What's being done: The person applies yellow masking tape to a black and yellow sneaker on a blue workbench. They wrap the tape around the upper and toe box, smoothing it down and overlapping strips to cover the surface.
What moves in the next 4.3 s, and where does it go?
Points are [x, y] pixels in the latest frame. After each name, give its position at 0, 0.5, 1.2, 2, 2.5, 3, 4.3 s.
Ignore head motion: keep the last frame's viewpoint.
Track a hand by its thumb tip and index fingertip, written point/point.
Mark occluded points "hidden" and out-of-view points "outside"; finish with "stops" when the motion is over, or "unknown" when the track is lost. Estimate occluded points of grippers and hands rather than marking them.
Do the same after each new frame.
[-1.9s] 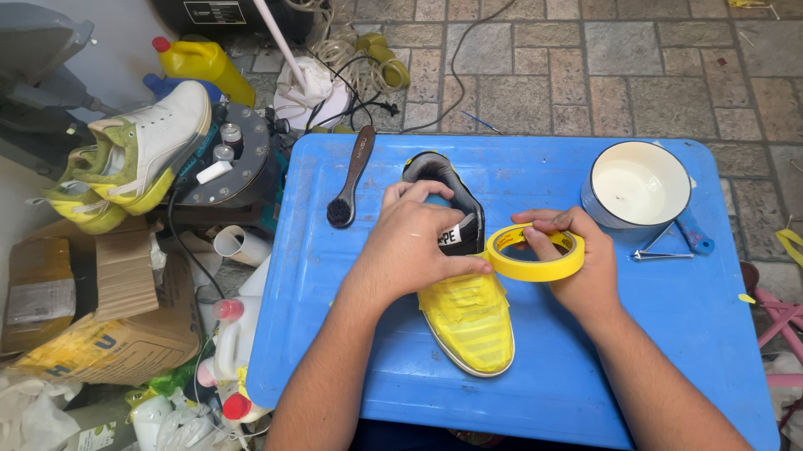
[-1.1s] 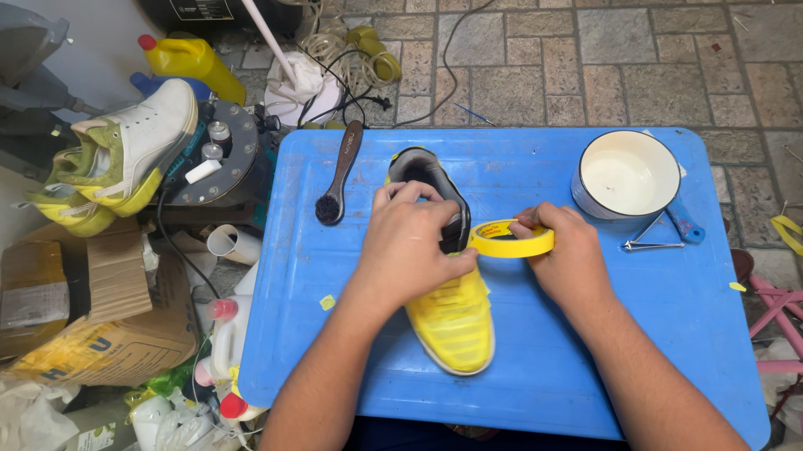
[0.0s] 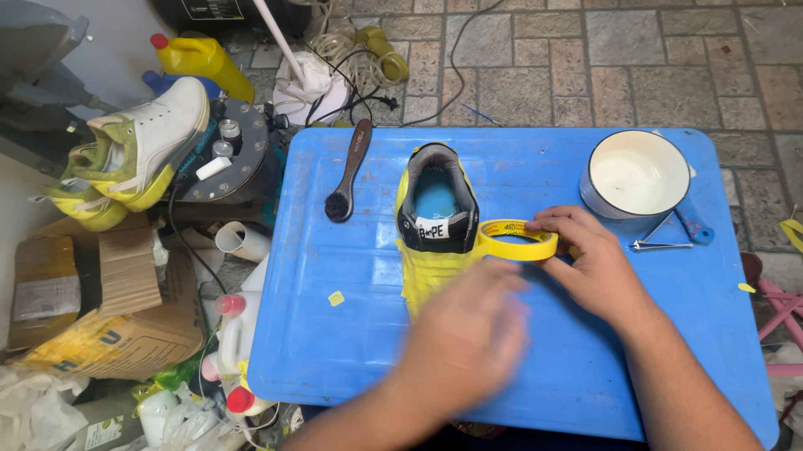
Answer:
yellow masking tape roll: [517, 239] [527, 235] [521, 233] [517, 233] [518, 233] [508, 225] [508, 225]
small yellow-wrapped blade: [575, 252] [581, 245] [568, 254] [510, 248] [497, 247] hidden [579, 257]
left hand: [512, 308]/[512, 278] [562, 317]/[550, 260] [562, 340]/[556, 281] [557, 345]/[553, 285] [554, 340]/[554, 292] [554, 347]/[554, 296] [404, 274]/[390, 223]
right hand: [538, 259]/[532, 227] [567, 260]/[573, 221] [572, 263]/[579, 253] [508, 263]/[518, 244] [497, 266]/[505, 254] [505, 272]/[509, 258] [569, 259]/[584, 250]

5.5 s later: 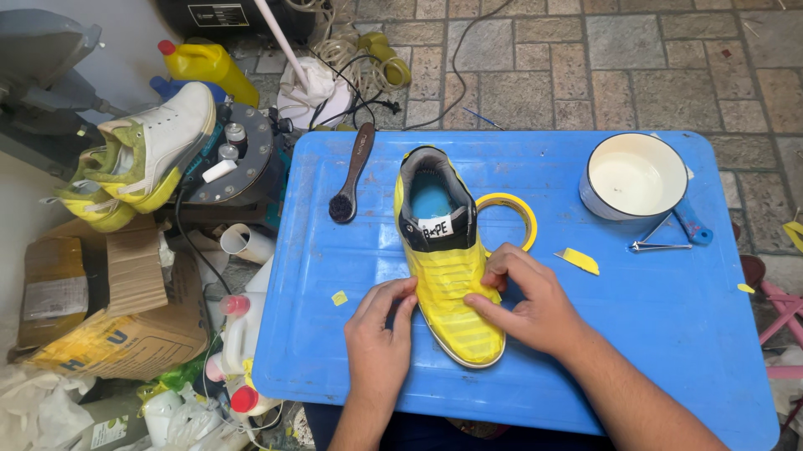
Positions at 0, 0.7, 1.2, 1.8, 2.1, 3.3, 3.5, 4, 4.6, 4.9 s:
yellow masking tape roll: [503, 225] [503, 225] [503, 225] [505, 220] [514, 223] [504, 268] [508, 272] [496, 239] [500, 246] [499, 247]
left hand: [414, 299]/[410, 279] [427, 305]/[426, 294] [438, 311]/[429, 301] [431, 311]/[429, 290] [426, 311]/[424, 294] [460, 233]/[464, 230] [425, 255]/[440, 253] [400, 270]/[408, 268] [402, 264]/[408, 269] [401, 262]/[408, 265]
right hand: [471, 302]/[491, 284] [476, 294]/[494, 270] [474, 299]/[497, 275] [517, 261]/[513, 241] [527, 249]/[531, 236] [482, 290]/[496, 246] [508, 254]/[508, 249] [484, 225]/[519, 208] [505, 217]/[507, 199] [505, 215]/[508, 202]

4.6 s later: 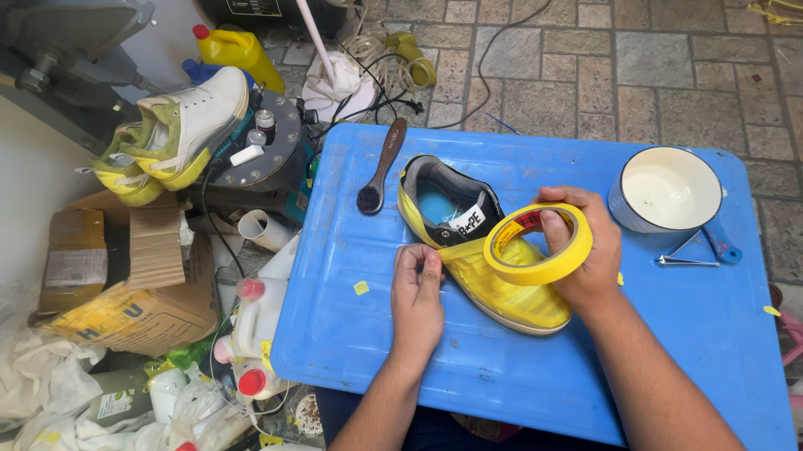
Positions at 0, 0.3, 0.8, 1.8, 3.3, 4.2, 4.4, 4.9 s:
yellow masking tape roll: [538, 243] [538, 244] [537, 250] [545, 244] [559, 214] [550, 223] [546, 222] [554, 222]
left hand: [434, 253]/[439, 259] [433, 252]/[438, 256] [434, 243]/[436, 248] [470, 251]/[466, 210] [500, 234]/[485, 182] [499, 258]/[520, 192] [523, 242]/[517, 196] [553, 228]/[552, 213]
right hand: [547, 214]/[550, 197] [547, 212]/[551, 200] [547, 222]/[558, 212] [551, 220]/[565, 209] [560, 200]/[564, 194] [539, 212]/[550, 208] [535, 218]/[552, 209] [545, 226]/[561, 202]

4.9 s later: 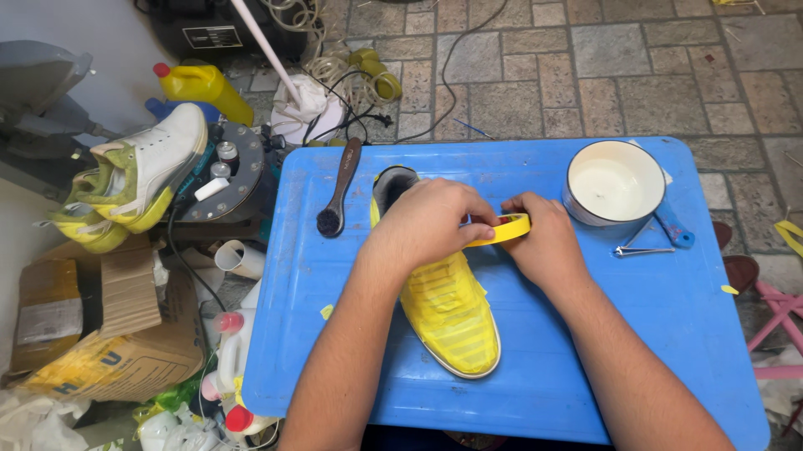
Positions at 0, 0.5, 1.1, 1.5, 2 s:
small yellow-wrapped blade: hidden [554, 262] [480, 253] [473, 242] [471, 242]
right hand: [495, 232]/[507, 207] [550, 276]/[563, 262] [482, 265]/[491, 250] [478, 256]/[482, 243] [477, 253]/[478, 241]

